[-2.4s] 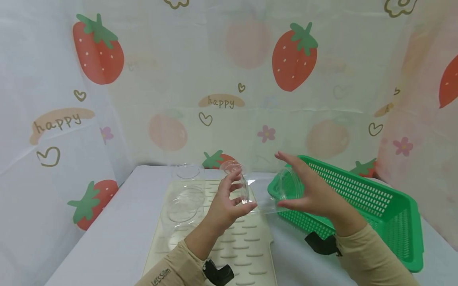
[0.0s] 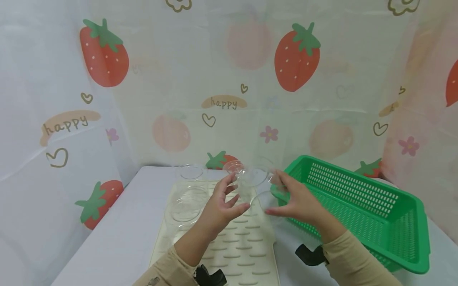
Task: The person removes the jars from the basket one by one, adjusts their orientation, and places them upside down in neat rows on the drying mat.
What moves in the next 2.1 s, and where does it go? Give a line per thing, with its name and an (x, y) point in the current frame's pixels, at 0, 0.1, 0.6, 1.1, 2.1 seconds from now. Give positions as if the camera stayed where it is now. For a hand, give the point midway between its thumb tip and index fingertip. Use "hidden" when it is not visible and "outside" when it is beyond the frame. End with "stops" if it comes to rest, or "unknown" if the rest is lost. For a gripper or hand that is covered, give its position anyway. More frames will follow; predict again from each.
clear plastic jar: (258, 190) (258, 191) (255, 197) (251, 212) (246, 234)
left hand: (239, 184) (239, 185) (235, 188) (232, 191) (221, 187)
right hand: (262, 186) (261, 186) (259, 188) (255, 198) (248, 220)

